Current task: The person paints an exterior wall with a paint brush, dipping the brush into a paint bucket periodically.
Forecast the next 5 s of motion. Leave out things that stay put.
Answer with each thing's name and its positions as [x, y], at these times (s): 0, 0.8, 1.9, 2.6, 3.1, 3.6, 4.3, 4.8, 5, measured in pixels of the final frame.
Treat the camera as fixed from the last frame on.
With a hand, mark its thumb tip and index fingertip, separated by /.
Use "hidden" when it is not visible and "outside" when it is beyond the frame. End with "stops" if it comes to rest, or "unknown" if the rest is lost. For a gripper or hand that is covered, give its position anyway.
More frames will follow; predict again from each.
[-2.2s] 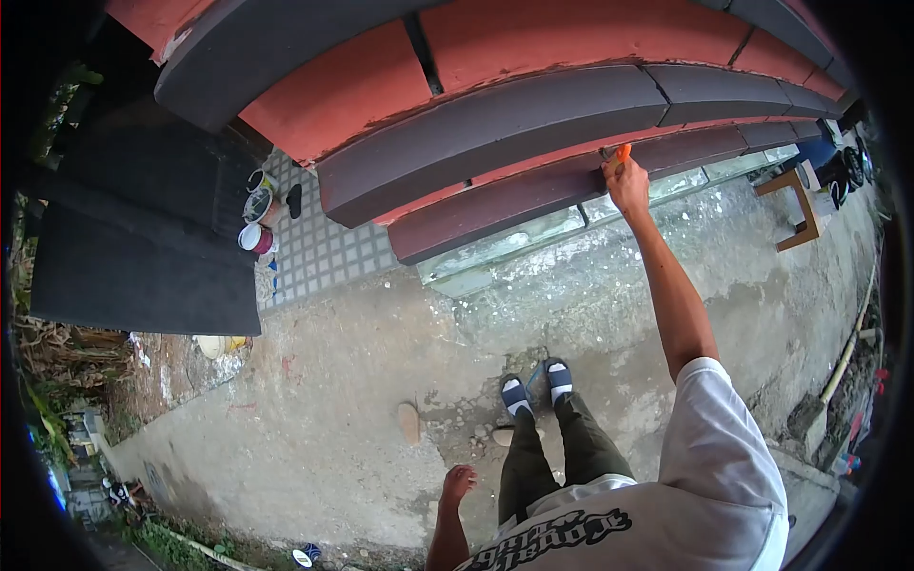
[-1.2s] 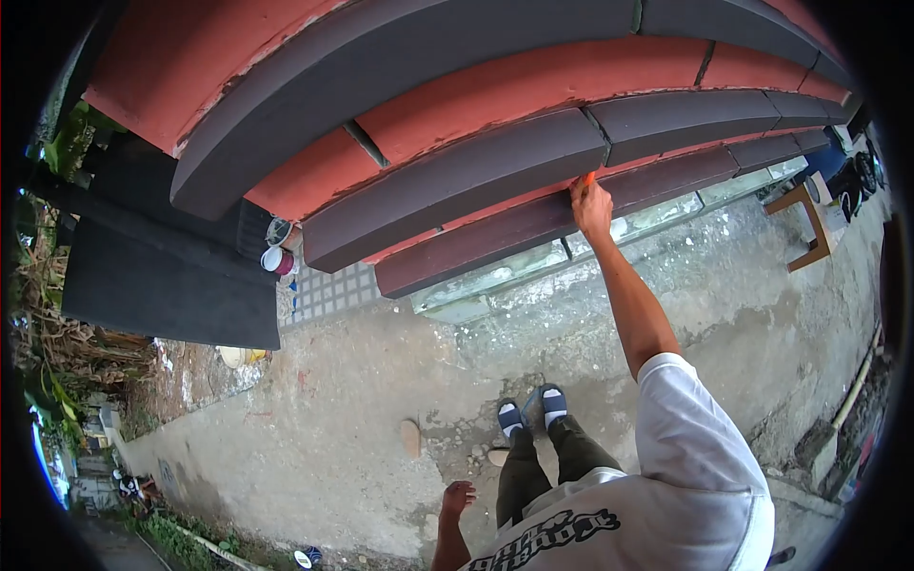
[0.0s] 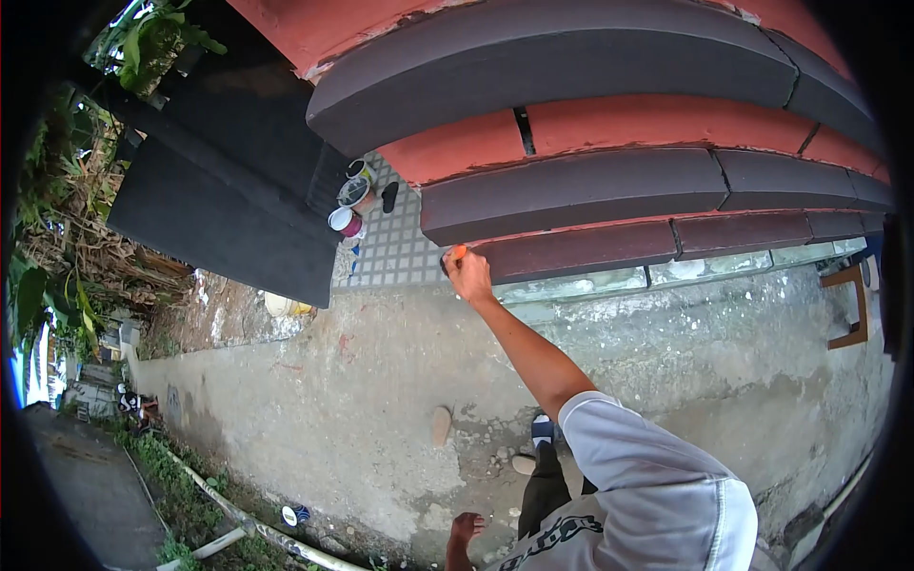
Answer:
orange-handled paint brush: [454, 257] [696, 229] [658, 224] [458, 254] [556, 246] [689, 226] [723, 508] [748, 522] [783, 510]
left hand: [475, 513]/[480, 514] [479, 480]/[484, 480] [484, 493]/[488, 493] [469, 521]/[474, 522] [457, 502]/[462, 503] [469, 492]/[474, 493] [499, 437]/[497, 440] [596, 433]/[596, 435] [598, 451]/[597, 453]
right hand: [449, 257]/[452, 258] [690, 232]/[695, 228] [663, 225]/[668, 213] [453, 259]/[458, 255] [544, 248]/[549, 248] [684, 231]/[687, 227] [728, 506]/[727, 505] [753, 528]/[753, 519] [787, 516]/[786, 508]

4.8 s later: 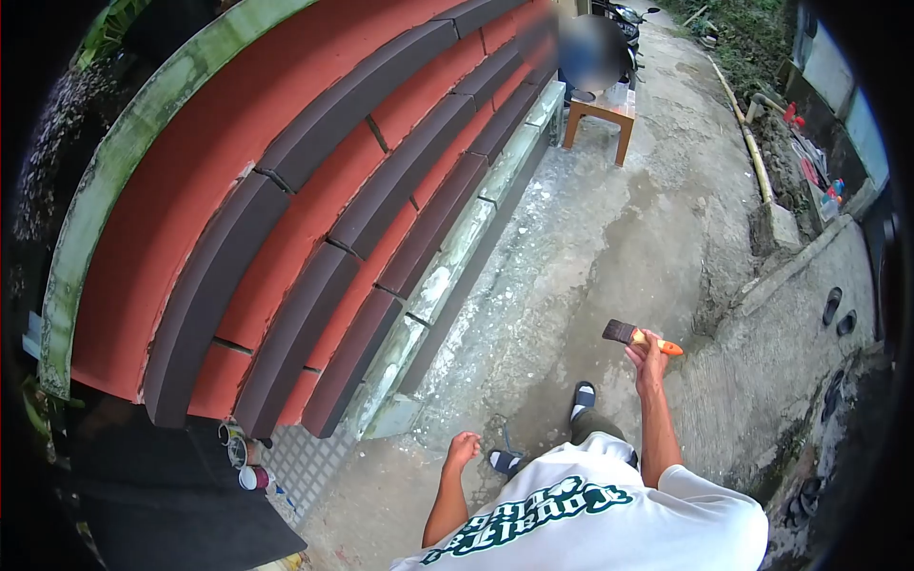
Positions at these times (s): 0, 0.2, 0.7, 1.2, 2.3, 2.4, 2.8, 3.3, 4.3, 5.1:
orange-handled paint brush: [641, 338] [659, 293] [709, 202] [700, 126] [671, 57] [666, 55] [648, 46] [626, 61] [619, 71] [622, 43]
left hand: [475, 437]/[479, 437] [496, 442]/[499, 443] [533, 366]/[536, 369] [564, 268]/[564, 273] [605, 137]/[606, 142] [607, 133]/[608, 137] [602, 91]/[603, 95] [613, 100]/[614, 104] [650, 113]/[652, 117] [647, 115]/[648, 121]
right hand: [651, 334]/[645, 331] [668, 290]/[661, 289] [716, 205]/[711, 199] [705, 123]/[701, 125] [671, 56]/[669, 56] [666, 53]/[663, 54] [648, 44]/[647, 46] [625, 60]/[624, 62] [615, 70]/[614, 71] [626, 42]/[622, 43]

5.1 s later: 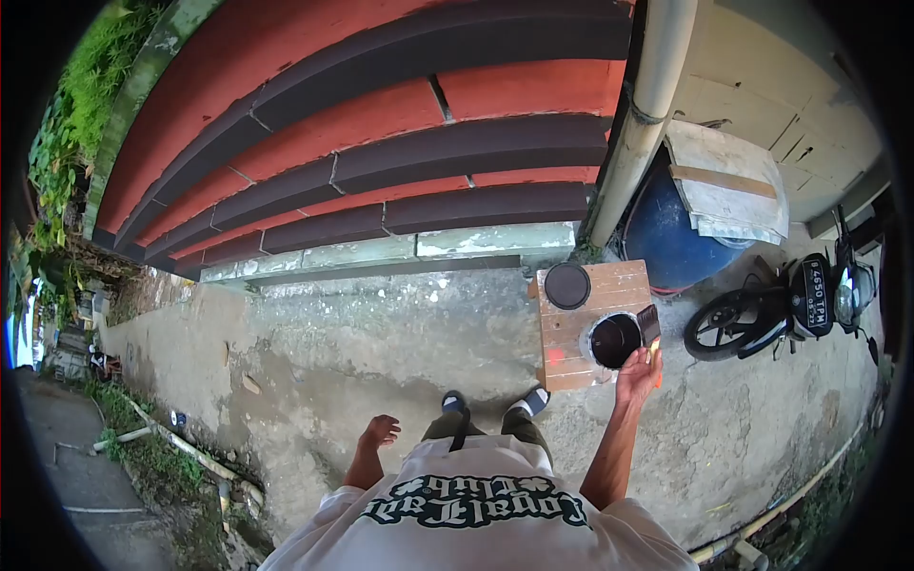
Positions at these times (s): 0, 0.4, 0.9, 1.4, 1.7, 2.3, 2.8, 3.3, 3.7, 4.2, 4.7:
orange-handled paint brush: [653, 343] [498, 315] [277, 321] [223, 310] [198, 295] [174, 300] [169, 302] [175, 290] [175, 289] [185, 282] [189, 282]
left hand: [393, 419]/[399, 421] [366, 428]/[370, 428] [350, 493]/[356, 492] [306, 462]/[312, 459] [272, 448]/[277, 446] [246, 440]/[249, 439] [190, 407]/[192, 405] [185, 391]/[188, 392] [186, 363]/[188, 364] [193, 361]/[195, 362] [193, 363]/[195, 364]
right hand: [660, 353]/[655, 343] [514, 324]/[504, 302] [274, 327]/[281, 307] [220, 308]/[223, 301] [195, 293]/[199, 289] [170, 299]/[174, 292] [166, 303]/[169, 295] [173, 290]/[176, 284] [174, 290]/[175, 286] [186, 283]/[184, 279] [190, 283]/[187, 280]

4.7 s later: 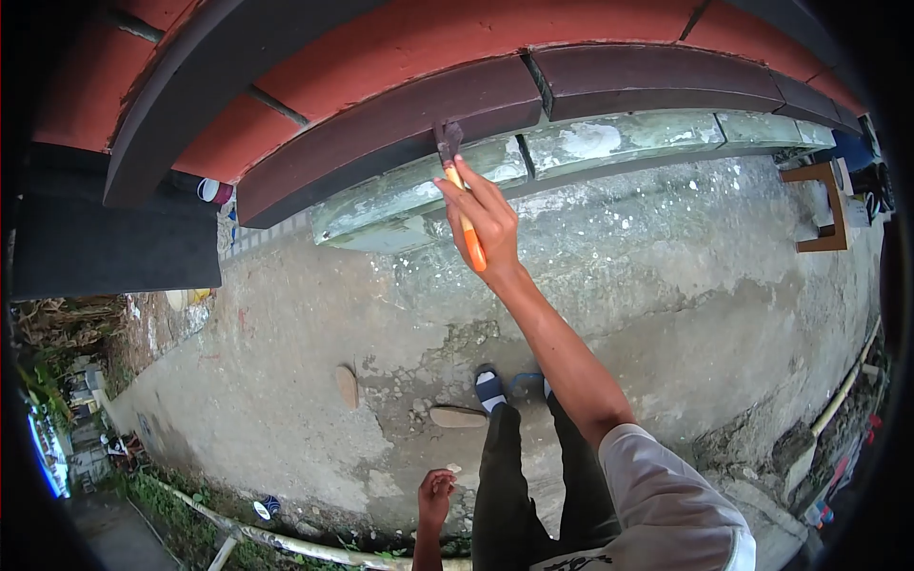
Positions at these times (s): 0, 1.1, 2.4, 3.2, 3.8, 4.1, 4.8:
orange-handled paint brush: [458, 193] [512, 177] [408, 207] [291, 257] [299, 258] [296, 253] [213, 288]
left hand: [446, 477]/[450, 474] [440, 469]/[443, 468] [421, 473]/[425, 471] [399, 474]/[403, 472] [382, 478]/[386, 476] [370, 484]/[374, 481] [380, 535]/[386, 532]
right hand: [454, 200]/[445, 181] [501, 178]/[496, 159] [400, 208]/[389, 194] [291, 261]/[276, 252] [296, 260]/[285, 252] [295, 255]/[284, 247] [211, 296]/[206, 289]

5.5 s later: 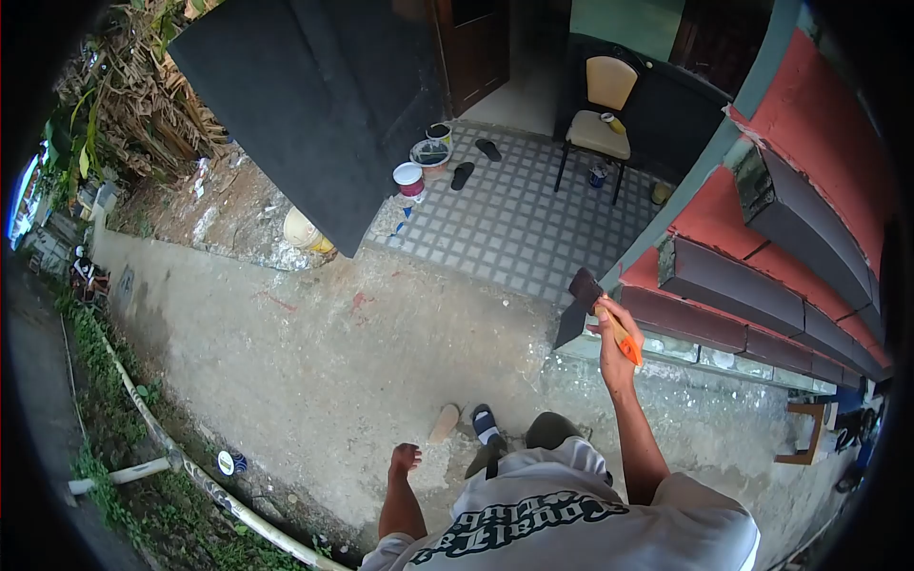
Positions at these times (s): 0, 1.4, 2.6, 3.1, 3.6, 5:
orange-handled paint brush: [606, 315] [682, 87] [748, 114] [774, 138] [800, 146] [795, 144]
left hand: [413, 445]/[418, 447] [517, 124]/[515, 128] [686, 172]/[683, 174] [724, 209]/[722, 211] [718, 192]/[714, 196] [718, 195]/[715, 198]
right hand: [602, 314]/[599, 301] [680, 86]/[684, 86] [752, 118]/[759, 119] [780, 143]/[784, 141] [803, 150]/[809, 147] [795, 148]/[803, 146]

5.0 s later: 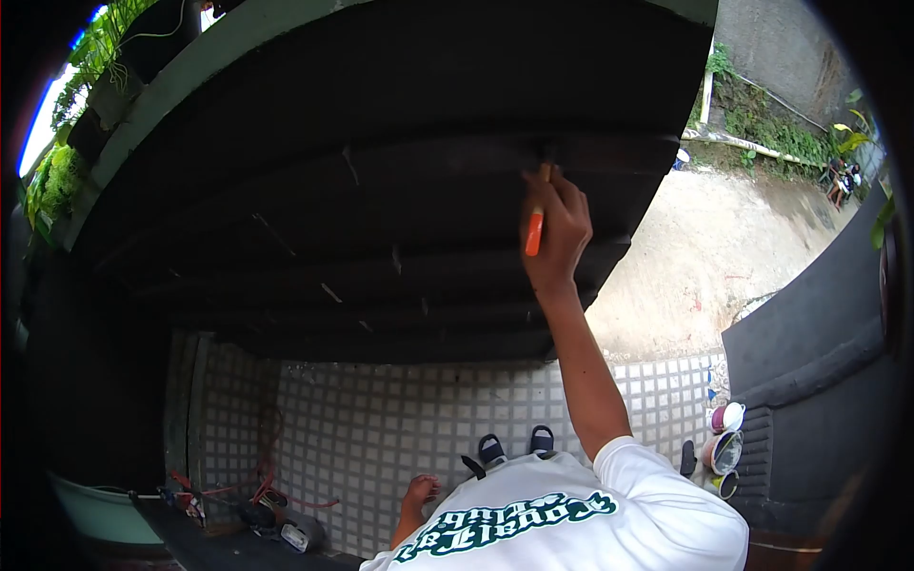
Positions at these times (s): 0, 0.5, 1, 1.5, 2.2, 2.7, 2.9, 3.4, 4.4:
orange-handled paint brush: [541, 197] [631, 201] [544, 206] [683, 220] [726, 221] [743, 220] [734, 194] [672, 131] [538, 111]
left hand: [431, 481]/[436, 478] [433, 470]/[439, 466] [435, 480]/[441, 477] [442, 463]/[446, 462] [527, 443]/[529, 442] [593, 382]/[593, 386] [616, 342]/[615, 347] [621, 258]/[620, 263] [577, 222]/[577, 224]
right hand: [537, 197]/[532, 177] [622, 189]/[619, 174] [532, 195]/[526, 180] [678, 207]/[676, 198] [721, 217]/[719, 208] [739, 220]/[736, 215] [731, 195]/[729, 191] [673, 131]/[662, 118] [543, 113]/[538, 113]

